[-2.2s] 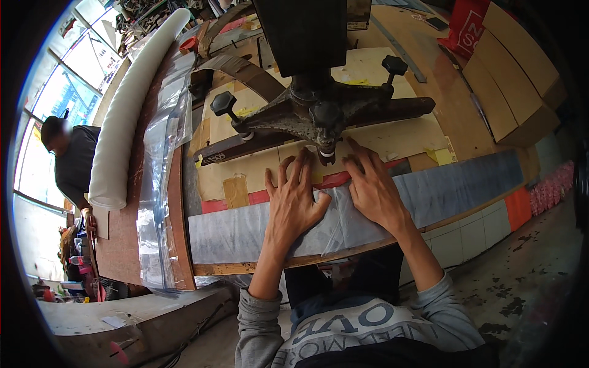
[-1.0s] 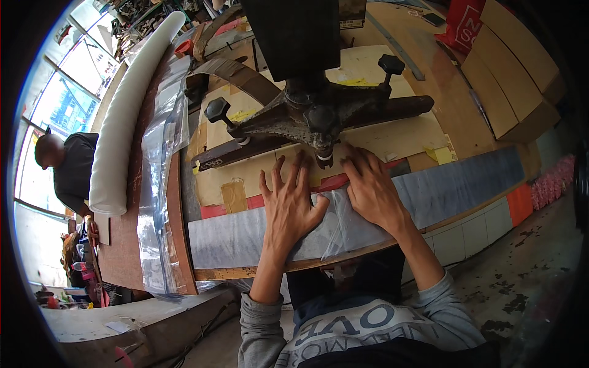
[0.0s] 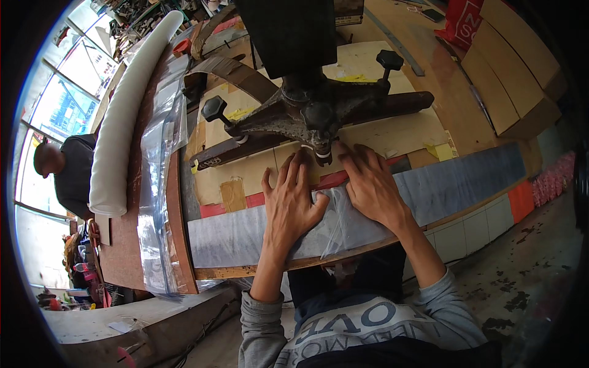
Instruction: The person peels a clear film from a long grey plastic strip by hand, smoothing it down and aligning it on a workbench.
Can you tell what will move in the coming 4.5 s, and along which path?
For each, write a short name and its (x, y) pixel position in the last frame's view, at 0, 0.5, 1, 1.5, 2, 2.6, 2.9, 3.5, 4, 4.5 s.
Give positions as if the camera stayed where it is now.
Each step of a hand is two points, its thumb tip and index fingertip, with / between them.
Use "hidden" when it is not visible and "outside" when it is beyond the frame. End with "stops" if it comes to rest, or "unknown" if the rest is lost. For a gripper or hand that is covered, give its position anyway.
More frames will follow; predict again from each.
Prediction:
left hand: (321, 194)/(304, 162) (322, 195)/(308, 160) (320, 192)/(310, 165) (315, 188)/(305, 161) (315, 188)/(305, 162) (312, 190)/(304, 164) (314, 190)/(305, 165) (314, 188)/(304, 164) (315, 185)/(303, 157) (313, 181)/(301, 157)

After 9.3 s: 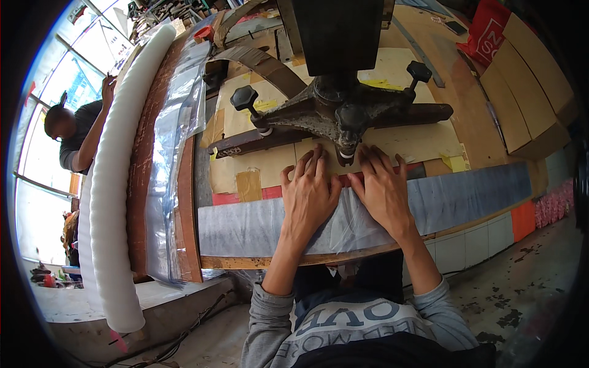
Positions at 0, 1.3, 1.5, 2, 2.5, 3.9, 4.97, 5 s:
clear plastic film: (348, 211) (345, 210) (346, 211) (345, 208) (345, 207) (359, 226) stops
left hand: (334, 177)/(321, 153) (328, 176)/(320, 150) (327, 176)/(320, 150) (325, 173)/(320, 146) (326, 174)/(321, 148) (353, 244)/(349, 222) stops

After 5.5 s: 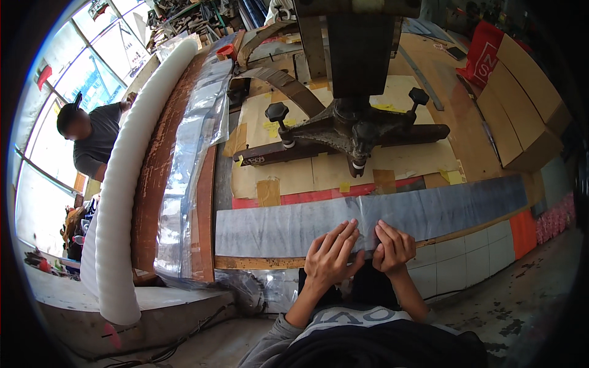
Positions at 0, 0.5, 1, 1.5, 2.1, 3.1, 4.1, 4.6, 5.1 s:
clear plastic film: (366, 233) (365, 228) (358, 224) (361, 226) (404, 225) (393, 240) (382, 236) (379, 236) (381, 242)
left hand: (358, 247)/(356, 231) (356, 242)/(355, 227) (339, 233)/(333, 218) (332, 227)/(328, 210) (385, 240)/(366, 195) (364, 230)/(353, 195) (355, 233)/(354, 226) (357, 231)/(355, 224) (375, 229)/(374, 224)
right hand: (380, 242)/(379, 225) (379, 237)/(378, 223) (375, 233)/(380, 213) (386, 226)/(386, 223) (439, 217)/(425, 212) (421, 241)/(416, 213) (413, 222)/(413, 216) (410, 220)/(406, 215) (392, 228)/(388, 223)

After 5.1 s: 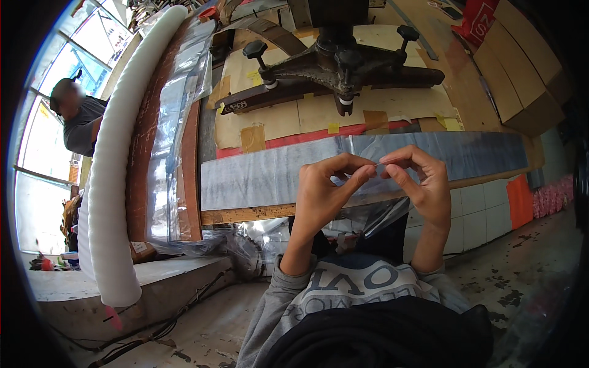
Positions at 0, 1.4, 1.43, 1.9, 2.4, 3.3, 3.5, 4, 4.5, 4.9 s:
clear plastic film: (375, 184) (354, 171) (354, 170) (351, 171) (353, 171) (353, 170) (351, 173) (350, 172) (345, 171) (304, 188)
left hand: (368, 170)/(367, 165) (342, 156)/(337, 130) (342, 155)/(338, 129) (339, 157)/(341, 137) (338, 154)/(337, 131) (344, 146)/(339, 135) (346, 138)/(337, 131) (344, 145)/(330, 138) (243, 183)/(221, 176) (323, 242)/(312, 237)
right hand: (387, 168)/(383, 163) (364, 146)/(363, 135) (359, 147)/(358, 134) (353, 151)/(353, 135) (354, 151)/(354, 135) (357, 150)/(356, 135) (352, 151)/(353, 134) (349, 147)/(355, 138) (350, 144)/(355, 141) (324, 186)/(316, 164)

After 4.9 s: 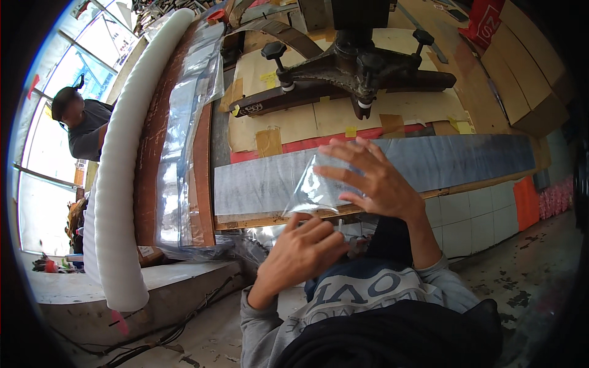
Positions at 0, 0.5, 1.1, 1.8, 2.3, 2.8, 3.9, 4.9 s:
clear plastic film: (322, 193) (437, 199) (408, 181) (399, 180) (380, 174) (370, 167) (363, 165) (365, 165)
left hand: (341, 247)/(330, 242) (408, 245)/(415, 187) (403, 221)/(392, 184) (407, 223)/(378, 166) (375, 187)/(353, 148) (364, 163)/(346, 140) (347, 151)/(339, 130) (345, 153)/(337, 132)
right hand: (342, 190)/(334, 168) (499, 233)/(481, 231) (411, 148)/(416, 145) (413, 171)/(414, 156) (399, 149)/(391, 143) (386, 128)/(379, 124) (374, 120)/(370, 123) (369, 124)/(373, 122)

